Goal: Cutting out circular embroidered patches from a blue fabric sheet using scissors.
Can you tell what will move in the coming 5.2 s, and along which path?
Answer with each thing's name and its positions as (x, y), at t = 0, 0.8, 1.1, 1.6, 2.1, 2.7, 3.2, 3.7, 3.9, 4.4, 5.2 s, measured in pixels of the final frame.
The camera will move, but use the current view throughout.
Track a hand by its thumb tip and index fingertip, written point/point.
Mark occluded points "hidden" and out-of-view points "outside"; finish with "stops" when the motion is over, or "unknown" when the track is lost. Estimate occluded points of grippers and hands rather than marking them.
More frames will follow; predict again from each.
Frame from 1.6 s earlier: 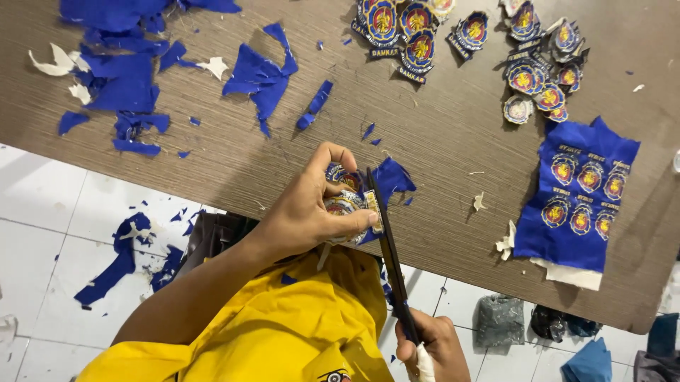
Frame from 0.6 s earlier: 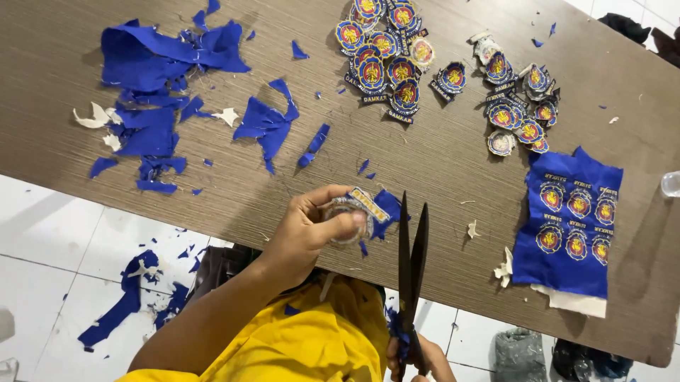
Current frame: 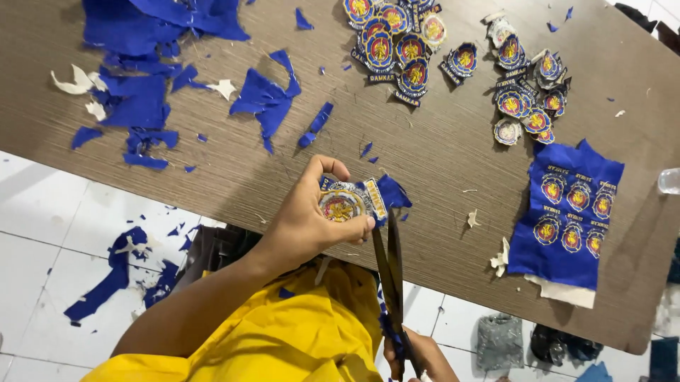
large black scissors: (394, 306) (395, 291) (395, 292) (392, 292) (393, 292) (396, 291) (426, 281) (484, 215) (490, 217) (435, 253) (419, 273)
round embroidered patch: (348, 205) (348, 212) (348, 214) (349, 214) (346, 214) (346, 215) (354, 220) (374, 270) (373, 275) (372, 259) (372, 244)
left hand: (371, 225)/(346, 183) (364, 235)/(340, 192) (361, 237)/(338, 193) (368, 234)/(336, 195) (361, 239)/(334, 195) (364, 232)/(360, 196) (365, 224)/(357, 205) (389, 266)/(376, 229) (384, 266)/(373, 231) (380, 238)/(383, 230) (383, 235)/(385, 221)
right hand: (409, 370)/(389, 358) (407, 363)/(398, 360) (402, 360)/(403, 360) (401, 360)/(394, 358) (400, 363)/(401, 360) (409, 363)/(394, 336) (418, 344)/(403, 328) (399, 266)/(420, 267) (403, 265)/(422, 268) (434, 343)/(396, 308) (408, 347)/(394, 324)

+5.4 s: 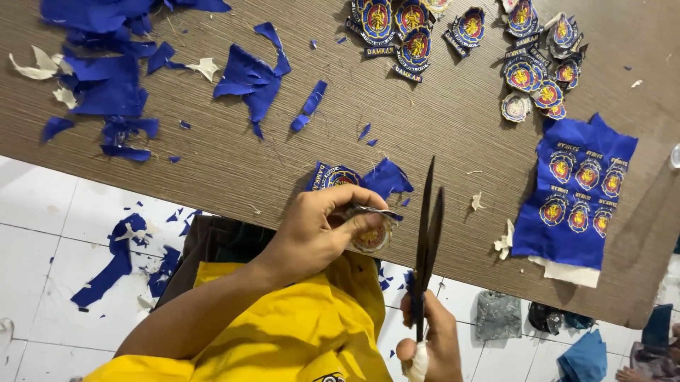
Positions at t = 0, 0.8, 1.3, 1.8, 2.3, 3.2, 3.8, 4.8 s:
large black scissors: (424, 267) (458, 291) (467, 296) (471, 296) (480, 288) (475, 294) (527, 249) (411, 255)
round embroidered patch: (371, 232) (367, 234) (370, 239) (370, 244) (378, 245) (384, 244) (405, 271) (360, 214)
left hand: (381, 221)/(384, 208) (378, 218)/(383, 210) (378, 226)/(384, 217) (379, 232)/(381, 216) (380, 231)/(392, 215) (386, 232)/(390, 219) (415, 256)/(415, 252) (359, 206)/(358, 203)
right hand: (409, 345)/(404, 317) (449, 337)/(491, 354) (459, 349)/(505, 366) (462, 346)/(519, 373) (474, 338)/(511, 349) (467, 331)/(521, 367) (425, 288)/(446, 286) (391, 328)/(415, 305)

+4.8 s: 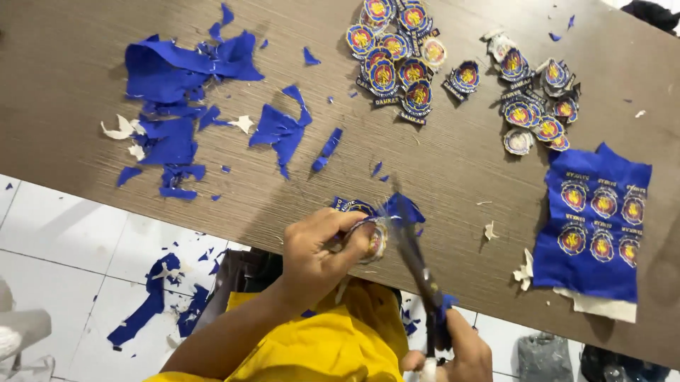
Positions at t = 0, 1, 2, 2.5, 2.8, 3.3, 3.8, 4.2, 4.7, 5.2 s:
large black scissors: (425, 281) (430, 285) (458, 284) (479, 247) (514, 246) (502, 236) (528, 258) (416, 301) (406, 295) (405, 295)
round embroidered patch: (369, 237) (365, 246) (376, 231) (408, 272) (411, 288) (398, 292) (399, 277) (382, 272) stops
left hand: (367, 229)/(367, 227) (362, 230)/(353, 237) (361, 225)/(369, 210) (393, 267)/(400, 225) (409, 282)/(407, 230) (415, 275)/(418, 267) (394, 253)/(391, 239) (397, 245)/(391, 229) (391, 242)/(353, 227) (389, 242)/(352, 230)
right hand: (409, 354)/(432, 330) (422, 335)/(443, 339) (439, 333)/(446, 337) (439, 300)/(436, 300) (420, 288)/(442, 294) (420, 279)/(441, 290) (485, 307)/(469, 293) (433, 366)/(397, 344) (409, 365)/(396, 357) (411, 366)/(391, 359)

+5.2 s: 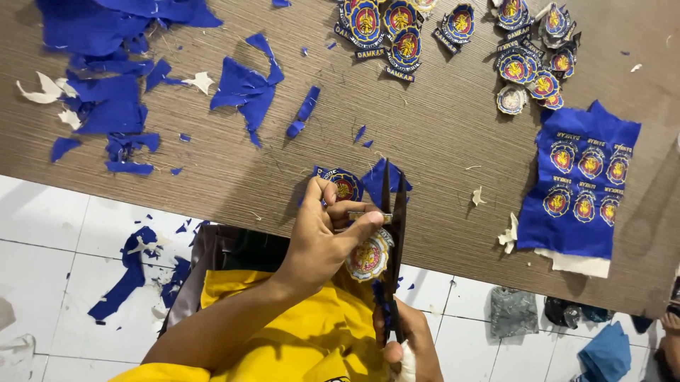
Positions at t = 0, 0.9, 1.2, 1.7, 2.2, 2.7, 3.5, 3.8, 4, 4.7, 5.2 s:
large black scissors: (392, 271) (392, 271) (449, 236) (465, 228) (470, 223) (459, 216) (408, 284) (418, 281) (447, 284) (474, 287) (484, 282)
round embroidered patch: (369, 253) (370, 254) (383, 265) (389, 253) (396, 254) (403, 244) (388, 207) (389, 208) (390, 209) (387, 212) (374, 205)
left hand: (375, 218)/(334, 205) (380, 223)/(344, 203) (391, 233)/(383, 191) (380, 241)/(386, 224) (382, 235)/(387, 219) (406, 264)/(411, 235) (383, 217)/(366, 201) (378, 210)/(385, 179) (380, 213)/(355, 168) (374, 217)/(356, 169) (373, 219)/(370, 183)
right hand: (400, 347)/(378, 333) (393, 335)/(385, 329) (392, 291)/(402, 285) (392, 274)/(410, 281) (405, 272)/(420, 276) (399, 265)/(411, 279) (422, 349)/(390, 338) (414, 344)/(396, 331) (421, 332)/(435, 313) (462, 313)/(502, 353) (453, 329)/(481, 338)

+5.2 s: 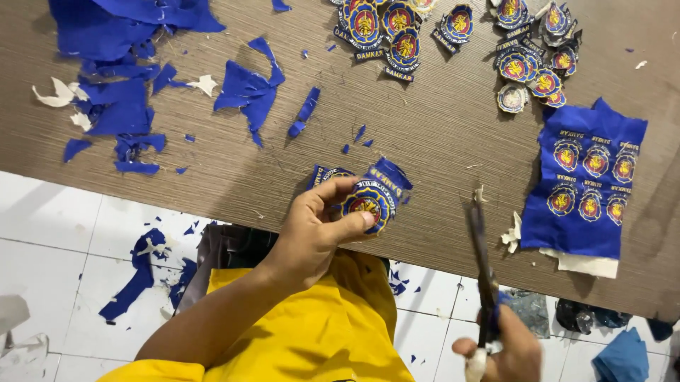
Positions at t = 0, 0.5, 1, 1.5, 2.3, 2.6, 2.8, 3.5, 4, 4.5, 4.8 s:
large black scissors: (486, 281) (403, 297) (396, 286) (393, 283) (395, 282) (396, 282) (396, 283) (401, 288) (403, 284) (400, 292) (399, 291)
round embroidered patch: (372, 204) (363, 214) (355, 220) (358, 223) (357, 223) (354, 223) (353, 223) (353, 215) (357, 219) (357, 233) (355, 233)
left hand: (370, 217)/(367, 182) (379, 228)/(376, 210) (371, 225)/(371, 213) (377, 238)/(352, 203) (372, 238)/(347, 200) (368, 239)/(347, 197) (367, 239)/(347, 197) (370, 226)/(373, 210) (368, 220)/(375, 201) (379, 229)/(377, 225) (378, 227)/(377, 223)
right hand: (455, 328)/(483, 338) (417, 363)/(397, 359) (413, 351)/(393, 354) (407, 355)/(391, 352) (409, 358)/(398, 352) (409, 357)/(398, 353) (405, 355)/(399, 354) (421, 353)/(384, 348) (421, 351)/(388, 339) (413, 354)/(398, 359) (409, 357)/(399, 361)

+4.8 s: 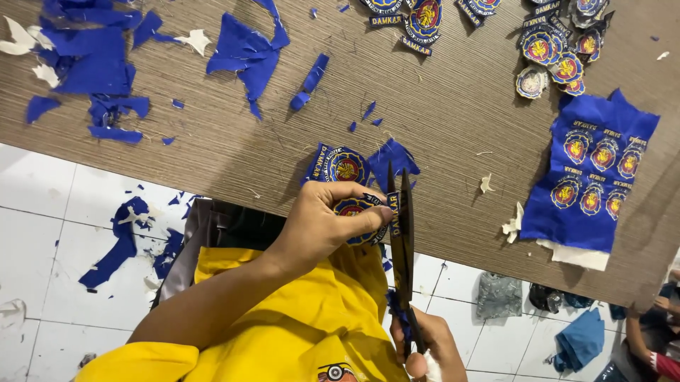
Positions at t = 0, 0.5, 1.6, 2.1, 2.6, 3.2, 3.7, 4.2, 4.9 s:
large black scissors: (404, 279) (403, 276) (419, 265) (414, 269) (420, 272) (412, 276) (411, 273) (414, 266) (414, 265)
left hand: (389, 214)/(388, 208) (388, 211)/(387, 205) (377, 204)/(383, 179) (379, 204)/(387, 170) (379, 203)/(366, 163) (374, 209)/(375, 189) (371, 197)/(373, 180) (374, 208)/(370, 174) (376, 205)/(379, 173)
right hand: (415, 350)/(397, 348) (409, 347)/(403, 345) (384, 325)/(432, 325) (390, 336)/(420, 324) (396, 335)/(422, 325) (392, 340)/(417, 326) (391, 337)/(419, 322) (390, 335)/(421, 316) (389, 325)/(422, 320)

